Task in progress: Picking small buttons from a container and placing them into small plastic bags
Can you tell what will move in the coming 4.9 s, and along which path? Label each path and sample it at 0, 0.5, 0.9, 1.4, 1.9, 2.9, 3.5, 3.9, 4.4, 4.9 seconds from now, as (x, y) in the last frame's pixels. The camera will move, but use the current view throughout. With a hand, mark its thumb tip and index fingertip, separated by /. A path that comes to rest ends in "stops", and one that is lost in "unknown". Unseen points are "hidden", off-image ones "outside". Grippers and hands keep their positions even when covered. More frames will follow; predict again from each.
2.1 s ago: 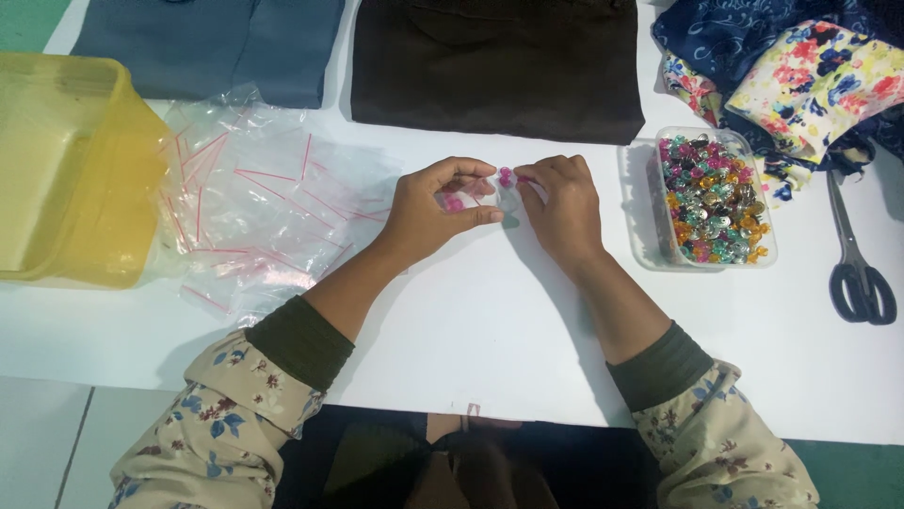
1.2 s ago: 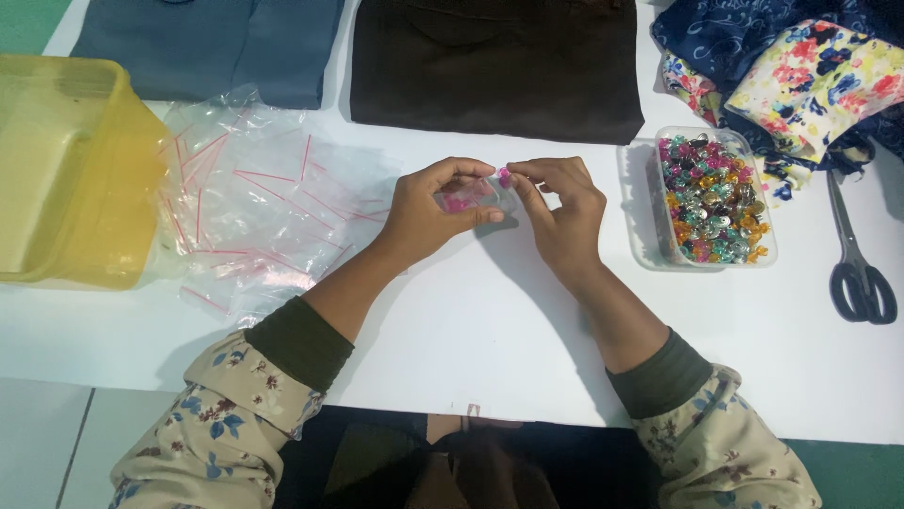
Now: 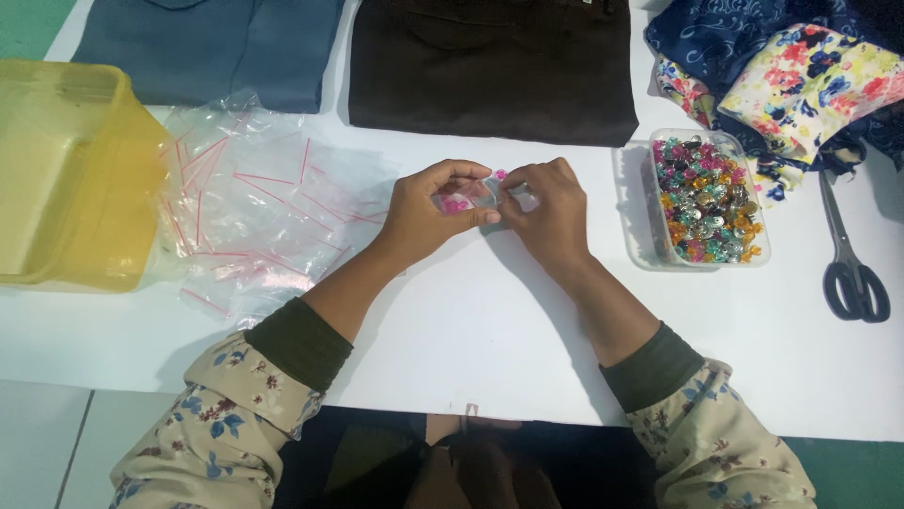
small clear zip bag with pink buttons: (463, 199) (465, 197) (462, 200) (459, 198) (461, 194) (481, 216) (439, 199) (31, 183) outside (99, 254)
left hand: (499, 219)/(489, 177) (498, 219)/(489, 176) (497, 218)/(487, 177) (496, 218)/(486, 178) (496, 212)/(487, 172) (494, 192)/(496, 189) (429, 174)/(427, 168) (52, 149)/(45, 132) outside (34, 259)/(36, 241)
right hand: (505, 194)/(507, 188) (506, 182)/(502, 177) (509, 187)/(495, 163) (510, 177)/(501, 166) (514, 181)/(487, 175) (500, 194)/(521, 145) (448, 209)/(449, 198) (148, 188)/(156, 177) (35, 226)/(49, 230) (125, 247)/(129, 237)

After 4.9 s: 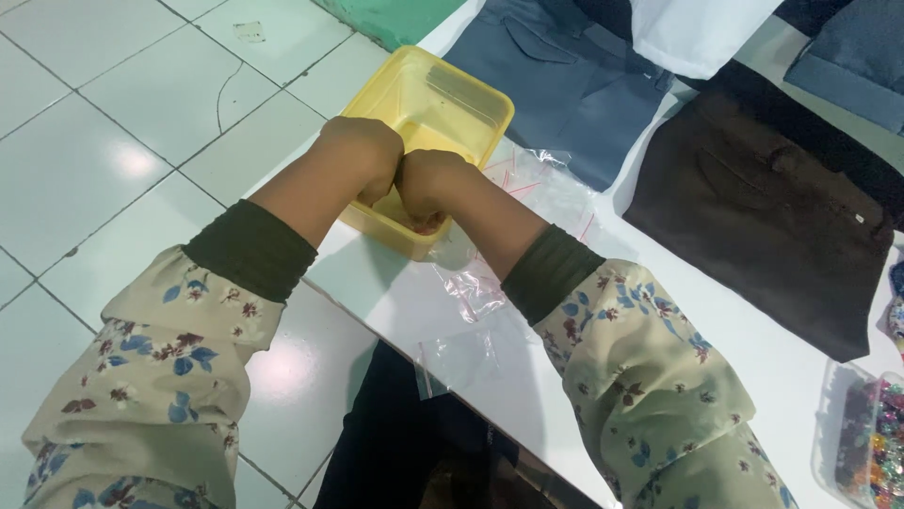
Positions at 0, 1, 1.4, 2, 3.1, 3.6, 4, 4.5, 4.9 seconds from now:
small clear zip bag with pink buttons: (421, 221) (363, 216) stops
left hand: (364, 193)/(366, 177) (671, 266)/(694, 260) (888, 445)/outside outside outside outside outside outside outside
right hand: (420, 216)/(421, 208) (659, 282)/(672, 269) (899, 444)/outside outside outside outside outside outside outside

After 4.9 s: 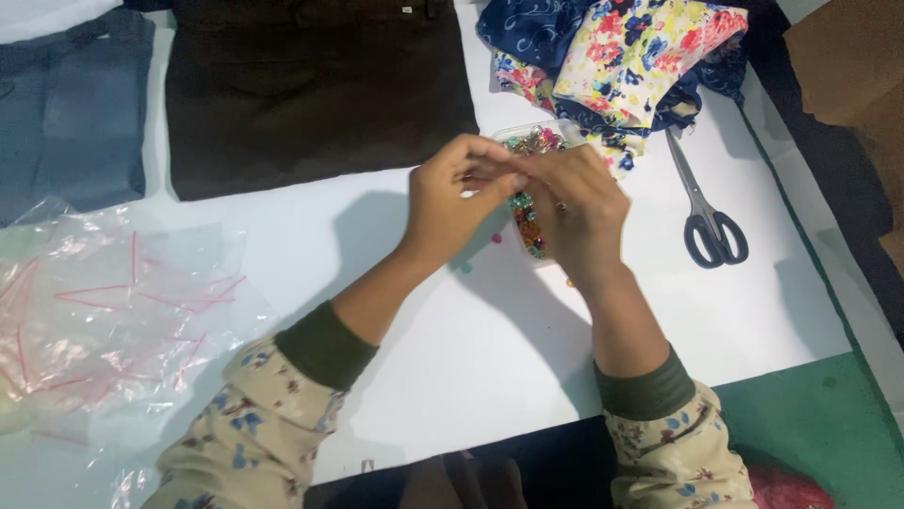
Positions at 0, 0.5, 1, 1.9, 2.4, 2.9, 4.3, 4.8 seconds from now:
pink button: hidden (366, 220) (346, 220) stops
pink button: hidden (383, 224) (361, 218) (369, 213) stops
pink button: hidden hidden hidden hidden hidden hidden (431, 177) (353, 239)
left hand: (520, 179)/(508, 156) (371, 226)/(357, 215) (341, 226)/(345, 215) (462, 288)/(479, 274) (507, 288)/(521, 280) (556, 232)/(567, 211) (427, 190)/(431, 178) (352, 245)/(353, 238)
right hand: (517, 171)/(512, 162) (390, 229)/(380, 216) (364, 219)/(359, 213) (498, 277)/(490, 264) (576, 290)/(566, 278) (589, 238)/(580, 220) (505, 180)/(496, 168) (377, 235)/(368, 225)

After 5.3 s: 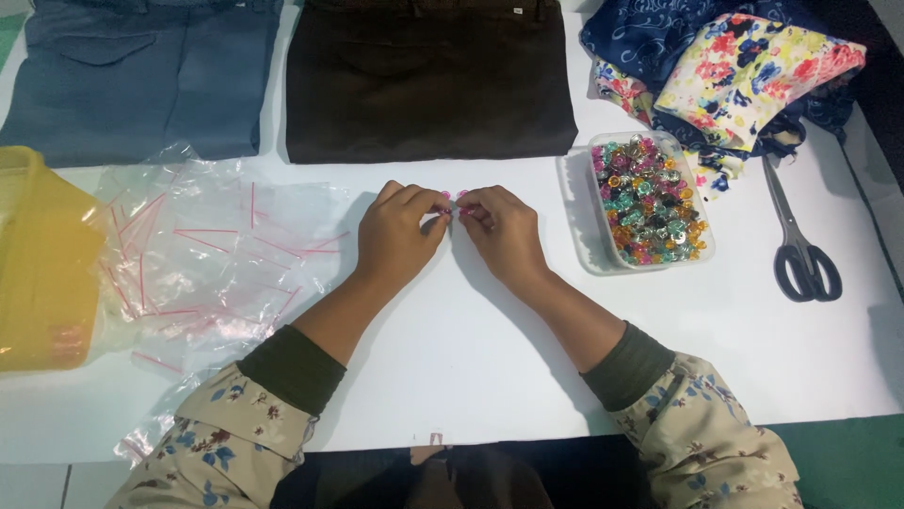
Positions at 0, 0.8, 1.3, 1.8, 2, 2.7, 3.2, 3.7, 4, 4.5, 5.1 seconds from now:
pink button: hidden hidden hidden hidden hidden (484, 198) (453, 230) (444, 222) stops
pink button: hidden hidden hidden hidden hidden (513, 195) (464, 225) stops
left hand: (440, 217)/(446, 208) (562, 190)/(576, 173) (626, 172)/(635, 159) (633, 176)/(638, 166) (638, 177)/(642, 163) (488, 209)/(484, 195) (449, 239)/(454, 225) (441, 229)/(444, 217) (442, 228)/(444, 214) (514, 202)/(514, 185) (612, 172)/(618, 157)
right hand: (469, 218)/(462, 204) (656, 151)/(648, 133) (658, 169)/(645, 148) (651, 175)/(646, 156) (658, 168)/(653, 152) (506, 196)/(510, 184) (468, 229)/(463, 215) (470, 224)/(463, 214) (473, 224)/(464, 214) (616, 159)/(615, 146) (634, 159)/(628, 145)

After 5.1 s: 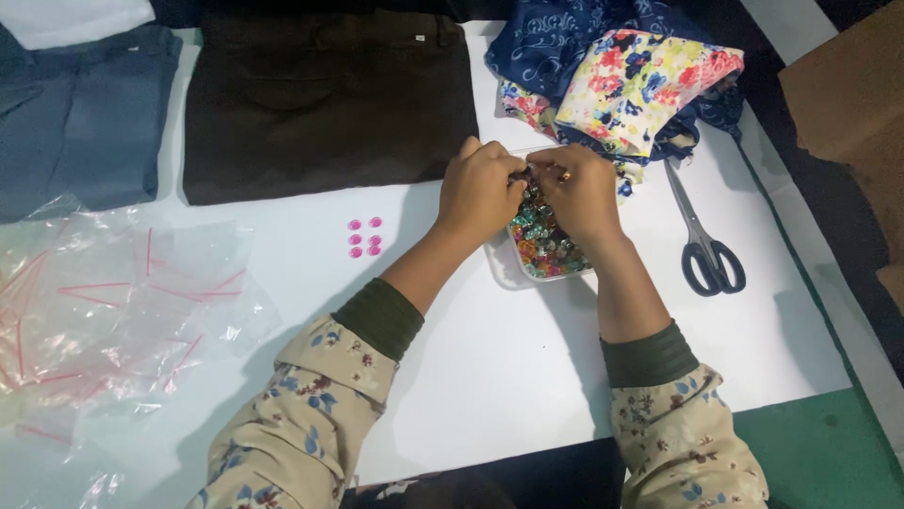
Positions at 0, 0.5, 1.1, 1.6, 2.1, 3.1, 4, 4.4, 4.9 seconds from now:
small clear zip bag: hidden hidden hidden hidden hidden hidden (248, 278) (242, 269) (223, 257)
pink button: hidden hidden hidden (515, 176) (350, 264) stops
pink button: hidden hidden hidden hidden (377, 257) (353, 267) (345, 269) stops
left hand: (518, 185)/(522, 171) (516, 187)/(515, 176) (519, 187)/(518, 176) (515, 188)/(511, 172) (349, 271)/(343, 262) (314, 280)/(314, 257) (225, 295)/(216, 251) (209, 244)/(246, 272) (231, 246)/(224, 245)
right hand: (539, 172)/(530, 159) (536, 180)/(525, 167) (533, 181)/(524, 162) (542, 160)/(537, 149) (380, 259)/(379, 253) (362, 267)/(351, 262) (267, 293)/(250, 267) (267, 282)/(251, 265) (255, 284)/(241, 268)

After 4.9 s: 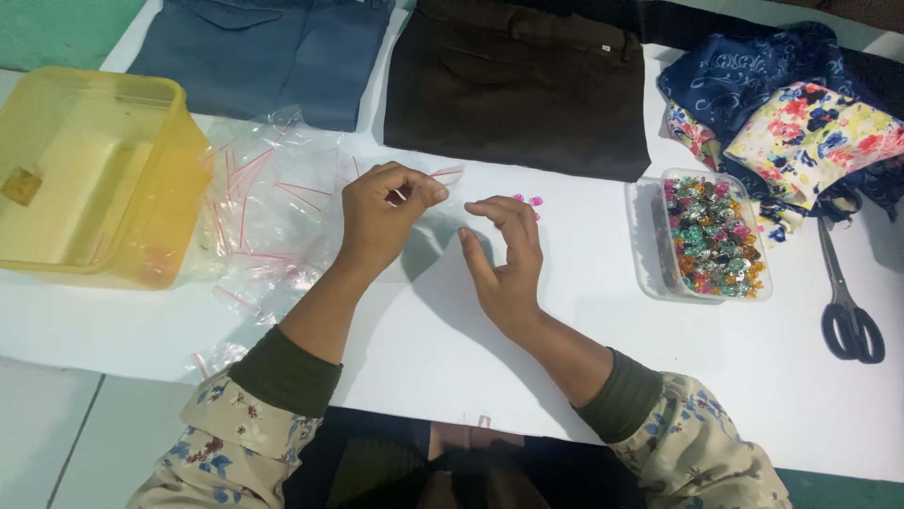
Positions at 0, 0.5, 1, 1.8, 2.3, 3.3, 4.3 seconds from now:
small clear zip bag: (435, 198) (455, 225) (462, 242) (470, 224) (477, 229) stops
left hand: (447, 190)/(438, 188) (449, 215)/(441, 219) (469, 270)/(495, 208) (482, 237)/(483, 202) (485, 241)/(486, 206) (501, 244)/(496, 200) (503, 242)/(496, 198)
right hand: (470, 227)/(470, 209) (469, 223)/(460, 216) (460, 236)/(468, 230) (533, 202)/(540, 187) (515, 244)/(509, 231) (511, 218)/(508, 205) (517, 215)/(516, 209)

